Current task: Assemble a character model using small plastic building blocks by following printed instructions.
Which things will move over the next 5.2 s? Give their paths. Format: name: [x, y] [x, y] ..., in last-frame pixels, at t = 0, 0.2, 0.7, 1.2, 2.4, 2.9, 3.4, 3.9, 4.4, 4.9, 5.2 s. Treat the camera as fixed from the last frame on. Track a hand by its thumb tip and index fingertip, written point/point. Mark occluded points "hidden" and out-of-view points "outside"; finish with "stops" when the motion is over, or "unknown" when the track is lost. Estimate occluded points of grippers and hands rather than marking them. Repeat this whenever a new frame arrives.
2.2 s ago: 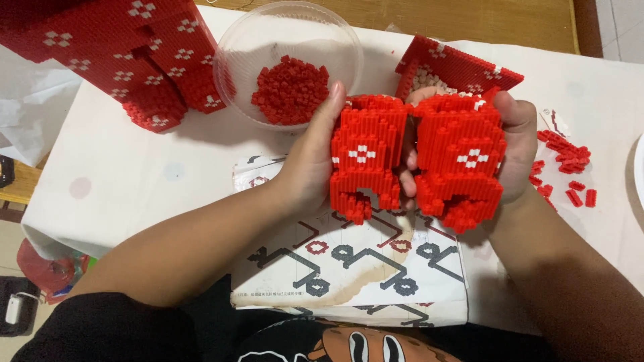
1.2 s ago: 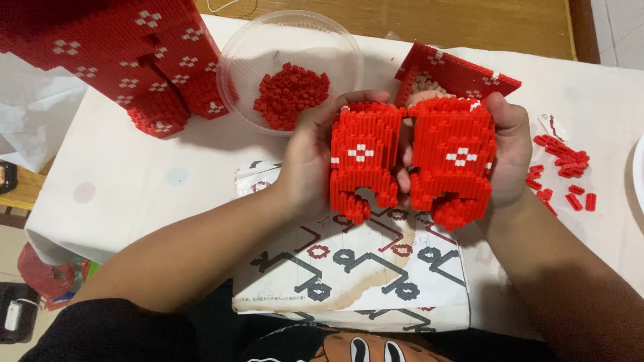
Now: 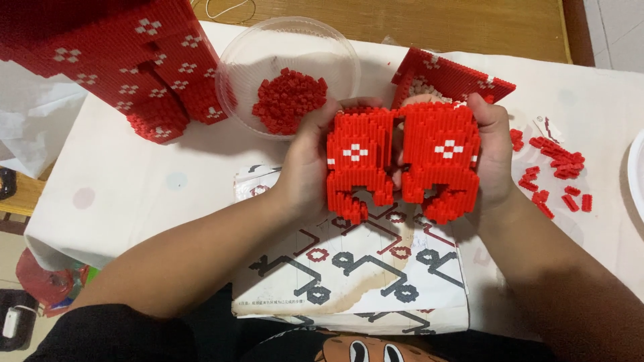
smaller red block arm piece with white flowers: [359, 164] [360, 163] [359, 160] [364, 135] [343, 111] [359, 111] [372, 134] [374, 140] [357, 114] [327, 109] [368, 167]
larger red block arm piece with white flowers: [441, 161] [442, 160] [441, 158] [462, 139] [448, 157] [419, 220] [419, 220] [419, 220] [411, 208] [457, 166] [539, 91]
left hand: [331, 101]/[378, 107] [334, 103]/[375, 105] [331, 100]/[376, 103] [327, 96]/[358, 91] [305, 83]/[342, 59] [329, 96]/[317, 48] [370, 131]/[348, 87] [374, 144]/[347, 96] [343, 96]/[322, 41] [275, 61]/[319, 37] [366, 149]/[404, 89]
right hand: [474, 97]/[410, 107] [471, 97]/[409, 106] [467, 95]/[409, 106] [527, 77]/[432, 81] [441, 108]/[414, 113] [413, 177]/[419, 101] [402, 199]/[412, 112] [404, 209]/[415, 121] [399, 193]/[385, 144] [442, 152]/[424, 125] [575, 73]/[554, 46]

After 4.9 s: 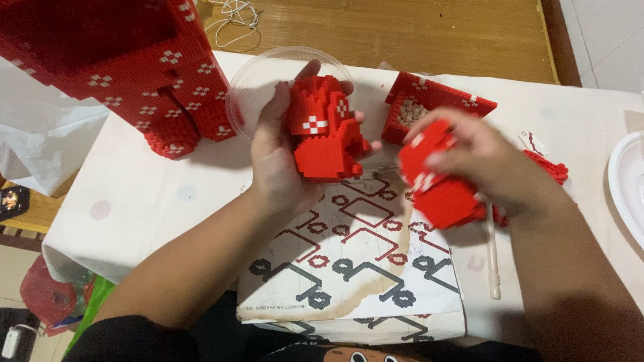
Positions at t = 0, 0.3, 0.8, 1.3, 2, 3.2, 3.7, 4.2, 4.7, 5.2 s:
smaller red block arm piece with white flowers: [325, 129] [361, 178] [360, 192] [355, 190] [365, 187] [347, 143] [362, 153] [363, 160] stops
larger red block arm piece with white flowers: [440, 176] [502, 111] [491, 106] [483, 109] [459, 113] [466, 120] [445, 151] [446, 158] [448, 157] [445, 162]
left hand: [280, 89]/[318, 69] [357, 161]/[391, 111] [350, 190]/[401, 110] [343, 182]/[401, 114] [366, 192]/[396, 105] [334, 123]/[343, 81] [347, 129]/[344, 92] [330, 128]/[346, 99] [324, 132]/[358, 115] [333, 138]/[347, 104]
right hand: [429, 165]/[413, 142] [535, 96]/[518, 74] [515, 103]/[531, 70] [504, 107]/[523, 82] [468, 125]/[501, 79] [495, 128]/[503, 69] [469, 125]/[443, 87] [471, 130]/[451, 102] [478, 128]/[458, 104] [476, 135]/[450, 111]

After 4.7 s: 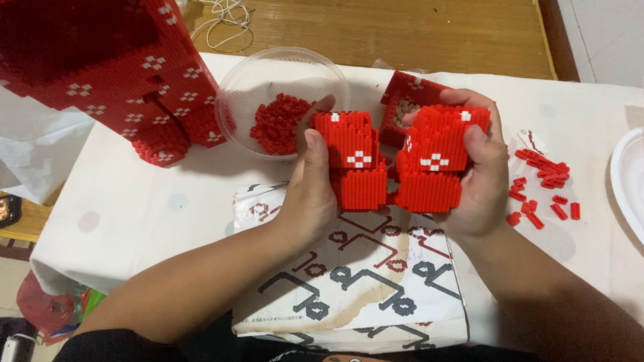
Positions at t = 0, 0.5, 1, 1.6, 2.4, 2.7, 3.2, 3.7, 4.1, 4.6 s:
larger red block arm piece with white flowers: [437, 159] [432, 165] [437, 162] [436, 163] [428, 169] [428, 169] [436, 158] stops
left hand: [310, 135]/[347, 116] [319, 141]/[335, 105] [317, 140]/[335, 104] [308, 151]/[337, 104] [304, 150]/[346, 104] [340, 147]/[343, 104] [311, 134]/[346, 114] [285, 136]/[335, 100] stops
right hand: [467, 127]/[447, 102] [466, 135]/[440, 110] [474, 130]/[443, 110] [485, 129]/[443, 111] [460, 145]/[434, 113] [446, 149]/[434, 111] [466, 132]/[443, 98] [491, 118]/[448, 100] [485, 122]/[443, 103] [484, 119]/[443, 103]

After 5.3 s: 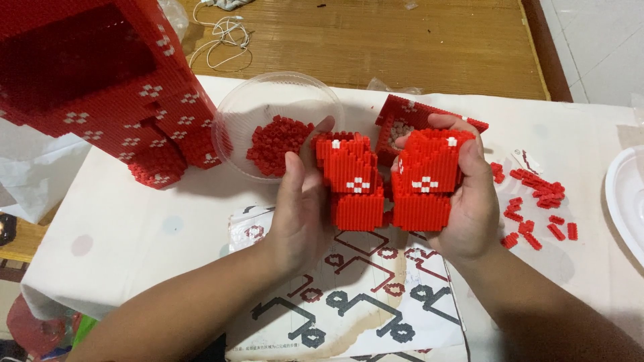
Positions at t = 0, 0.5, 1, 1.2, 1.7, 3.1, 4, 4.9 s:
smaller red block arm piece with white flowers: [352, 181] [354, 180] [354, 180] [355, 180] [355, 179] [357, 190] [361, 181] [355, 206]
larger red block arm piece with white flowers: [427, 180] [427, 180] [426, 179] [428, 180] [434, 179] [437, 184] [442, 185] [444, 206]
left hand: [290, 155]/[335, 121] [292, 154]/[338, 121] [294, 152]/[348, 126] [291, 153]/[367, 142] [315, 168]/[358, 157] [337, 177]/[354, 122] [355, 209]/[362, 130] [371, 254]/[358, 158]
right hand: [471, 141]/[432, 127] [469, 141]/[431, 127] [469, 140]/[431, 126] [472, 144]/[433, 127] [481, 147]/[436, 124] [491, 139]/[426, 113] [424, 225]/[438, 120] [428, 256]/[448, 151]

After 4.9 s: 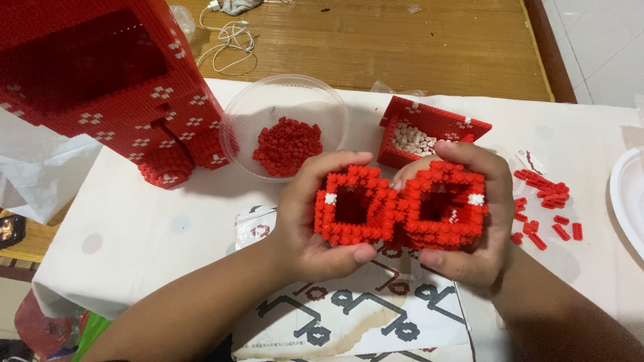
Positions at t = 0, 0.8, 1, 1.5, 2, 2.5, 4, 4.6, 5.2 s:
smaller red block arm piece with white flowers: [354, 205] [356, 216] [356, 219] [358, 218] [357, 219] [356, 219] [353, 203] [347, 184] [353, 182]
larger red block arm piece with white flowers: [442, 205] [444, 215] [445, 216] [447, 219] [447, 220] [448, 220] [439, 204] [432, 177] [434, 179]
left hand: [370, 252]/[358, 158] [373, 264]/[360, 164] [372, 264]/[362, 168] [374, 264]/[363, 168] [373, 266]/[361, 170] [373, 266]/[361, 169] [363, 247]/[349, 143] [330, 172]/[344, 124] [334, 159]/[339, 118]
right hand: [426, 254]/[446, 151] [424, 256]/[455, 164] [428, 260]/[456, 166] [430, 263]/[457, 166] [430, 266]/[457, 169] [428, 265]/[458, 168] [415, 247]/[441, 147] [432, 185]/[434, 110] [447, 167]/[431, 114]

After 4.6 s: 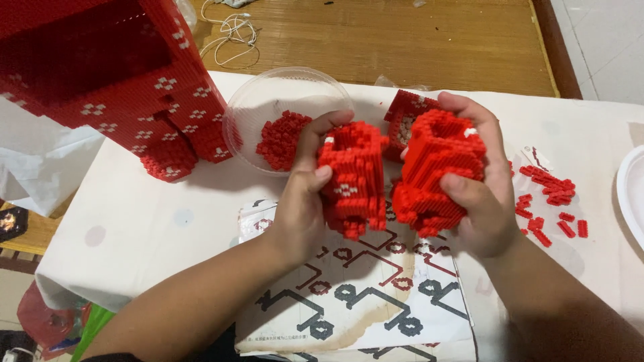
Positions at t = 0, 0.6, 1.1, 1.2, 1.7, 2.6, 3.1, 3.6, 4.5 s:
smaller red block arm piece with white flowers: [352, 180] [358, 178] [354, 185] [355, 187] [357, 193] [386, 207] [389, 209] [406, 206] [391, 203]
larger red block arm piece with white flowers: [439, 173] [440, 175] [434, 182] [432, 184] [428, 189] [495, 261] [525, 253] [486, 231] [611, 263]
left hand: [335, 168]/[350, 118] [340, 154]/[345, 112] [339, 157]/[351, 125] [340, 159]/[352, 127] [368, 178]/[371, 133] [410, 238]/[400, 181] [396, 237]/[402, 190] [413, 244]/[422, 175] [402, 187]/[411, 157]
right hand: [440, 181]/[441, 105] [455, 163]/[438, 109] [458, 163]/[430, 114] [456, 163]/[427, 115] [442, 177]/[417, 128] [512, 275]/[436, 245] [518, 258]/[458, 212] [479, 234]/[471, 179] [555, 248]/[594, 215]

